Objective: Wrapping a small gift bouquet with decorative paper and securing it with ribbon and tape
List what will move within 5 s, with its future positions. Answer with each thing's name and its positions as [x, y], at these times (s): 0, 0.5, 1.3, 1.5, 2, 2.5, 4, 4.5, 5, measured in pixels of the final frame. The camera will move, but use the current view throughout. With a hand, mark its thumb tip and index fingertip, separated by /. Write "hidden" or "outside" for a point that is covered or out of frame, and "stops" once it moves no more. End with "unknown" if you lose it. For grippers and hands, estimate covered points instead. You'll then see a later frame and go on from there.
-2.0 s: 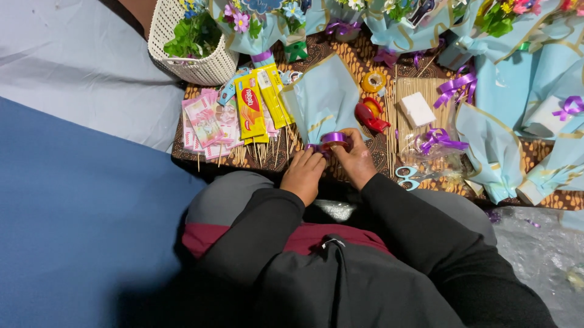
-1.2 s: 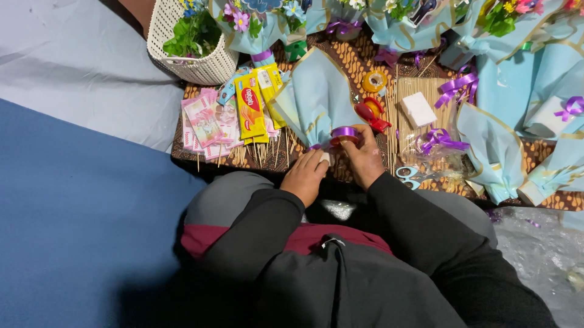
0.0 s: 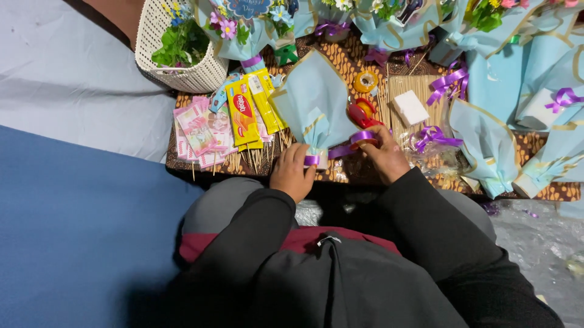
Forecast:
purple ribbon roll: [363, 139] [376, 135] [384, 131] [390, 131] [383, 133] [366, 140] [375, 135] [372, 130] [373, 130]
left hand: [313, 167]/[308, 147] [331, 177]/[337, 163] [324, 175]/[329, 165] [302, 160]/[298, 147] [300, 161]/[298, 156] [282, 143]/[286, 137] [371, 142]/[371, 130] [368, 139]/[365, 126] [370, 139]/[367, 127]
right hand: [360, 147]/[364, 132] [370, 139]/[377, 120] [379, 129]/[386, 117] [383, 127]/[393, 117] [380, 128]/[388, 121] [358, 137]/[367, 128] [372, 135]/[376, 125] [393, 145]/[400, 125] [386, 194]/[400, 168]

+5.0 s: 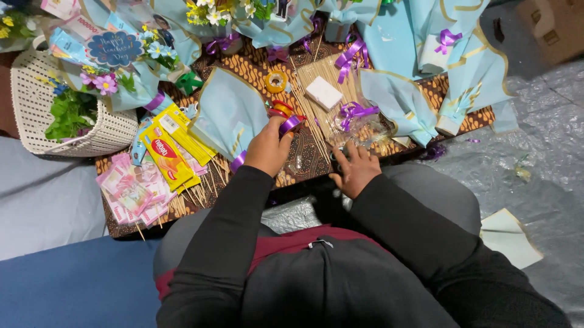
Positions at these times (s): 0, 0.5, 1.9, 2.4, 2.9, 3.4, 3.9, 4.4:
scissors with light blue handles: hidden hidden [335, 174] [326, 155] [324, 158] [319, 157] stops
right hand: [332, 177]/[336, 149] [339, 163]/[337, 154] [340, 190]/[330, 189] [344, 158]/[335, 151] [347, 166]/[332, 155] [341, 161]/[323, 150] [339, 163]/[330, 152] [339, 163]/[331, 151]

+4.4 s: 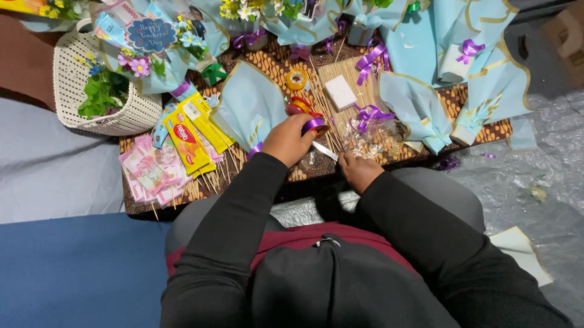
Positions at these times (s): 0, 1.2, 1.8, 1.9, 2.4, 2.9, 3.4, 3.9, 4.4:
purple ribbon roll: [315, 127] [316, 130] [309, 149] [322, 173] [312, 164] [313, 151] [314, 138] stops
scissors with light blue handles: [332, 155] [328, 169] [346, 137] [337, 135] [315, 133] stops
purple ribbon strip: hidden hidden [257, 156] [257, 156] [257, 156] [256, 159] [257, 157] [276, 158] [256, 161]
left hand: [312, 133]/[310, 119] [314, 138]/[311, 124] [305, 155]/[302, 146] [318, 178]/[314, 169] [309, 171]/[307, 159] [238, 171]/[236, 157] [252, 164]/[244, 154] [233, 159]/[238, 156] [212, 159]/[214, 147]
right hand: [351, 164]/[343, 152] [335, 184]/[331, 169] [351, 156]/[357, 140] [342, 150]/[346, 136] [314, 167]/[307, 148] [307, 141]/[304, 135] [274, 171]/[266, 154] [279, 152]/[284, 150] [290, 150]/[292, 148]

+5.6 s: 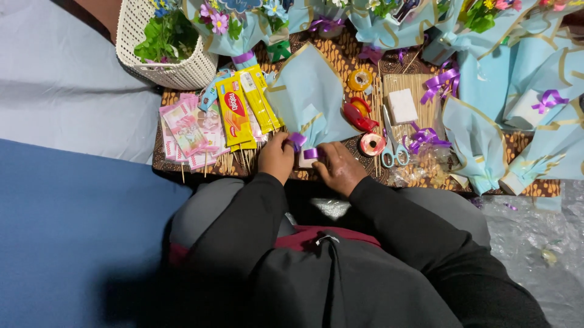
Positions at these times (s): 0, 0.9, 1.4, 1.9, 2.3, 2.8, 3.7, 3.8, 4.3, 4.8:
purple ribbon strip: [304, 148] [305, 149] [313, 158] [316, 158] [306, 149] [302, 150] [317, 147] [319, 146] [328, 144] [321, 147]
left hand: [288, 147]/[289, 139] [297, 150]/[297, 147] [302, 158]/[303, 149] [308, 161]/[309, 152] [301, 152]/[303, 147] [297, 143]/[304, 144] [307, 136]/[306, 134] [310, 137]/[309, 135] [320, 145]/[311, 127] [320, 160]/[317, 154]
right hand: [315, 164]/[320, 146] [333, 147]/[334, 144] [331, 147]/[331, 145] [320, 149]/[321, 147] [319, 156]/[318, 142] [315, 162]/[309, 145] [318, 166]/[309, 154] [320, 167]/[309, 155] [328, 168]/[312, 156] [334, 155]/[334, 146]

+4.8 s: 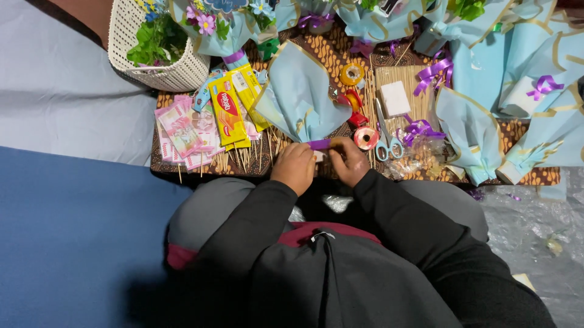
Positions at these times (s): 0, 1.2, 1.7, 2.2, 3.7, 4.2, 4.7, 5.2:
left hand: [316, 158]/[313, 152] [315, 162]/[316, 148] [314, 162]/[315, 149] [306, 152]/[299, 151] [303, 155]/[303, 159] [303, 153]/[302, 158] [313, 148]/[300, 149] [309, 150]/[299, 152]
right hand: [331, 153]/[330, 143] [326, 153]/[334, 158] [317, 147]/[331, 152] [318, 148]/[329, 155] [318, 150]/[328, 159] [320, 151]/[330, 159] [322, 151]/[331, 158] [321, 151]/[327, 151]

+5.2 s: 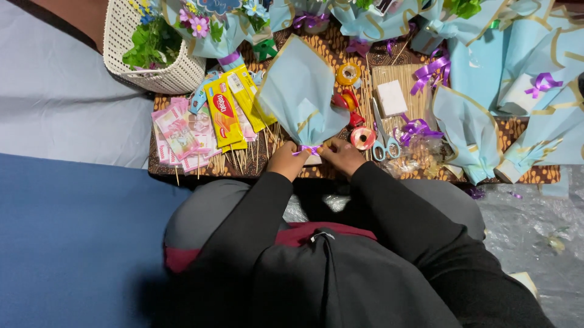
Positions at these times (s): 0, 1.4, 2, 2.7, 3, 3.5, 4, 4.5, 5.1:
light blue paper bouquet wrap with gold trim: [301, 94] [306, 75] [277, 77] [249, 82] [270, 92] [245, 84] [242, 77] [248, 82] [244, 85]
purple ribbon strip: [309, 150] [330, 148] [325, 145] [286, 151] [293, 172] [282, 166] [298, 137] [296, 142] [294, 143]
left hand: [307, 153]/[298, 155] [323, 167]/[312, 143] [317, 151]/[310, 140] [274, 153]/[279, 131] [275, 171]/[281, 142] [272, 161]/[274, 159] [292, 145]/[287, 143] [297, 147]/[286, 150] [294, 142]/[285, 146]
right hand: [319, 153]/[325, 153] [329, 149]/[340, 138] [318, 152]/[325, 134] [332, 139]/[337, 114] [314, 137]/[321, 110] [362, 98]/[361, 99] [302, 143]/[303, 129] [298, 150]/[299, 144] [296, 164]/[291, 150]

